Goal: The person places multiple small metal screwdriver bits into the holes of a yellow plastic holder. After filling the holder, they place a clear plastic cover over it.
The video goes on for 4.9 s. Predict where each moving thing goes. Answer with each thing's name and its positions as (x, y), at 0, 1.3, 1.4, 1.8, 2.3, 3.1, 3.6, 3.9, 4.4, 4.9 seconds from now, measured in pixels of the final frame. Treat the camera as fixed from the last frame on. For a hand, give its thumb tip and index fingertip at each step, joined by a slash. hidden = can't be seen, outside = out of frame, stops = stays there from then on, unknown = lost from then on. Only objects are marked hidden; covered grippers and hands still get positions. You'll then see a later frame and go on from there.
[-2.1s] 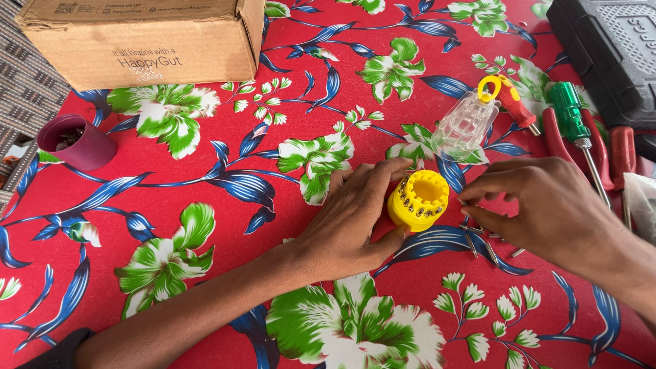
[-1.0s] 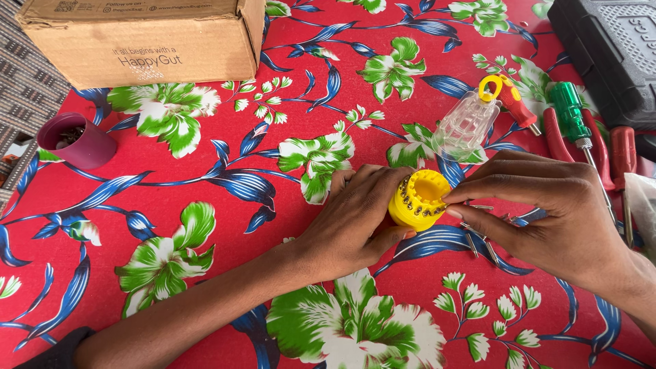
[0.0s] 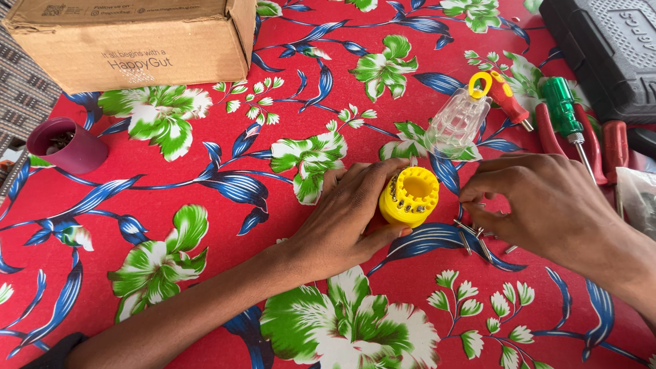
yellow plastic bit holder: (409, 197) (409, 199) (408, 198) (408, 198) (406, 196) (400, 193) (402, 196) (404, 196) (402, 195) (391, 200)
small metal screwdriver bit: (474, 205) (433, 205) (432, 205) (430, 207) hidden hidden hidden hidden hidden hidden
small metal screwdriver bit: hidden hidden hidden hidden hidden (452, 217) (423, 204) (425, 202) (423, 202) hidden
left hand: (407, 233)/(406, 164) (405, 232)/(403, 166) (405, 233)/(403, 166) (406, 232)/(403, 166) (397, 229)/(403, 159) (401, 227)/(394, 154) (402, 230)/(397, 163) (403, 229)/(399, 164) (402, 229)/(397, 162) (382, 234)/(388, 147)
right hand: (466, 219)/(467, 197) (452, 210)/(446, 187) (452, 208)/(446, 186) (456, 215)/(444, 201) (495, 170)/(483, 157) (461, 230)/(445, 212) (446, 208)/(436, 190) (447, 210)/(437, 189) (444, 210)/(435, 194) (477, 256)/(460, 247)

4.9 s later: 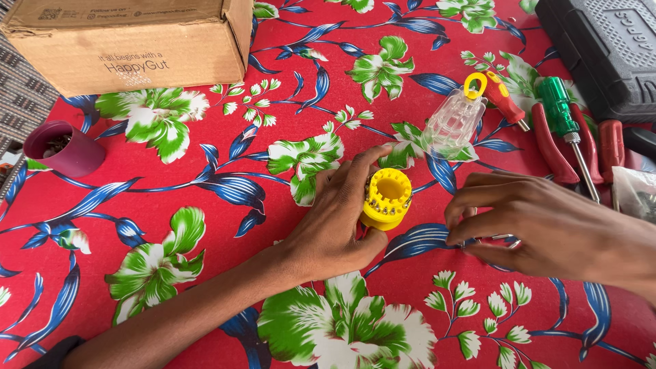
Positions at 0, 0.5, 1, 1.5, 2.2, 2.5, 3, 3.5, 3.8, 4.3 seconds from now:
yellow plastic bit holder: (387, 200) (394, 207) (395, 214) stops
small metal screwdriver bit: (460, 244) (442, 229) (421, 218) (421, 218) hidden hidden hidden hidden hidden hidden
small metal screwdriver bit: hidden hidden hidden hidden hidden hidden hidden (486, 220) (464, 187) (423, 210)
left hand: (379, 233)/(385, 146) (403, 241)/(397, 181) (409, 259)/(394, 191) (407, 260)/(393, 189) (407, 259)/(394, 190) (407, 258)/(396, 190) (382, 254)/(399, 186) (390, 252)/(397, 190) stops
right hand: (473, 255)/(457, 246) (464, 245)/(451, 226) (438, 226)/(434, 207) (437, 222)/(439, 205) (472, 233)/(438, 221) (470, 234)/(440, 226) (502, 181)/(483, 168) (491, 226)/(482, 210) (486, 195)/(479, 178) (456, 214)/(441, 194)

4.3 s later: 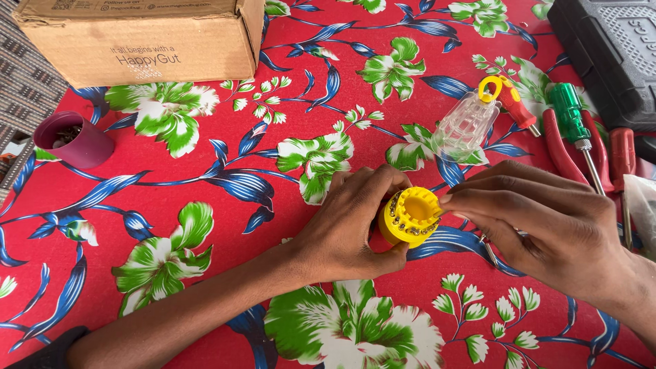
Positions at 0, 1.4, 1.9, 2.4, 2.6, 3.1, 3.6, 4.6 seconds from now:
small metal screwdriver bit: hidden (478, 221) (462, 213) (437, 213) (436, 213) (435, 214) (434, 212) hidden
left hand: (400, 251)/(408, 192) (401, 249)/(415, 184) (419, 251)/(408, 178) (418, 248)/(417, 182) (417, 248)/(418, 181) (416, 247)/(418, 183) (415, 244)/(415, 180) (399, 244)/(413, 166)
right hand: (472, 217)/(458, 196) (491, 230)/(470, 215) (477, 221)/(473, 203) (462, 221)/(452, 200) (460, 221)/(450, 201) (454, 222)/(449, 200) (445, 227)/(439, 202) (487, 233)/(476, 216)

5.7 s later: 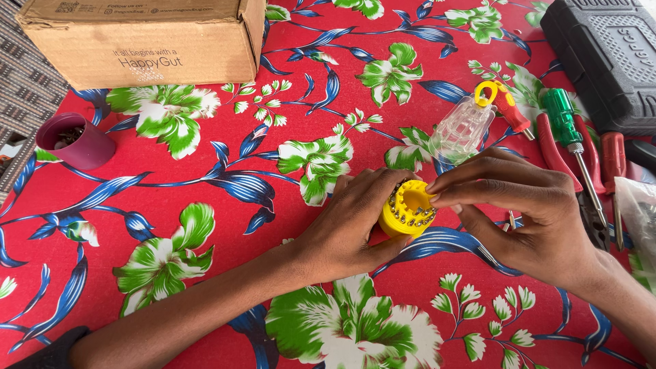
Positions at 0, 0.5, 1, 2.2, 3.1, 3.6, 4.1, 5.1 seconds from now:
small metal screwdriver bit: hidden hidden (502, 222) (446, 206) (438, 203) hidden hidden hidden
small metal screwdriver bit: hidden hidden hidden (468, 233) (468, 233) (468, 233) (472, 240) (439, 207)
right hand: (460, 211)/(440, 197) (492, 203)/(478, 185) (505, 229)/(500, 208) (469, 218)/(461, 198) (454, 211)/(444, 189) (465, 215)/(442, 177) (485, 255)/(462, 237) (459, 215)/(450, 193)

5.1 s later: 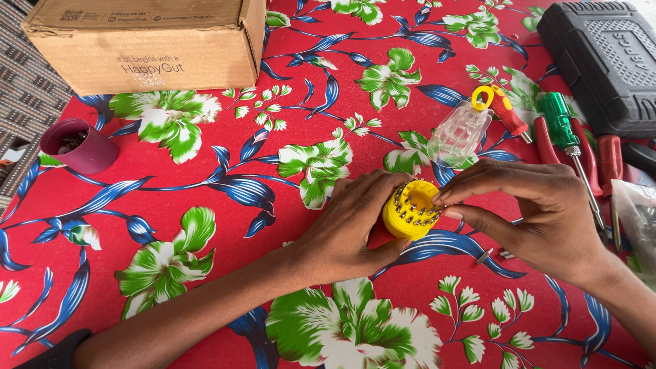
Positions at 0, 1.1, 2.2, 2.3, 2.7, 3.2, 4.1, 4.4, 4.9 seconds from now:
small metal screwdriver bit: hidden hidden (447, 203) (441, 206) (435, 213) hidden hidden hidden hidden
small metal screwdriver bit: hidden hidden hidden hidden hidden hidden (497, 243) (481, 224) (444, 205)
right hand: (458, 217)/(449, 195) (472, 224)/(460, 211) (460, 214)/(451, 190) (459, 216)/(451, 191) (451, 227)/(440, 202) (457, 216)/(443, 191) (501, 256)/(492, 242) (490, 238)/(477, 223) (463, 213)/(457, 190)

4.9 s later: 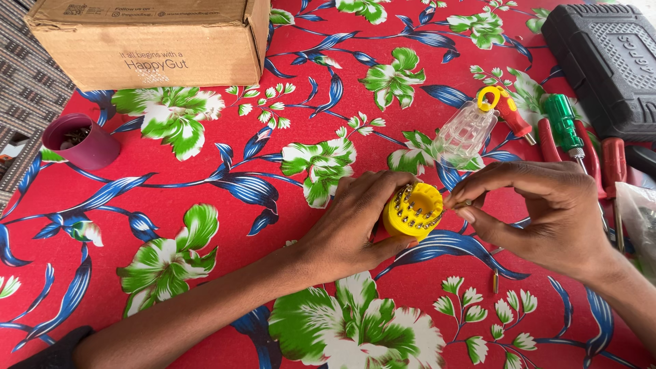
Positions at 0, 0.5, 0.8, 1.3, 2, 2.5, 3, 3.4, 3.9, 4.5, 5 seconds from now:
small metal screwdriver bit: (449, 206) (442, 212) (447, 203) (436, 213) hidden hidden hidden hidden hidden hidden hidden
small metal screwdriver bit: (495, 281) (495, 281) (495, 281) (495, 281) (495, 281) (495, 281) (495, 281) (491, 271) (436, 211) (429, 216) (423, 219)
left hand: (412, 246)/(413, 180) (413, 247)/(414, 181) (415, 247)/(415, 179) (413, 246)/(415, 179) (415, 246)/(416, 179) (407, 248)/(415, 172) (400, 251)/(411, 162) (413, 246)/(408, 180) (409, 249)/(416, 181) stops
right hand: (468, 213)/(462, 191) (453, 221)/(447, 201) (463, 210)/(453, 190) (451, 222)/(442, 202) (441, 227)/(431, 202) (454, 227)/(446, 205) (532, 298)/(497, 285) (499, 291)/(486, 285) (459, 221)/(438, 200) (442, 226)/(439, 201) (437, 227)/(439, 206)

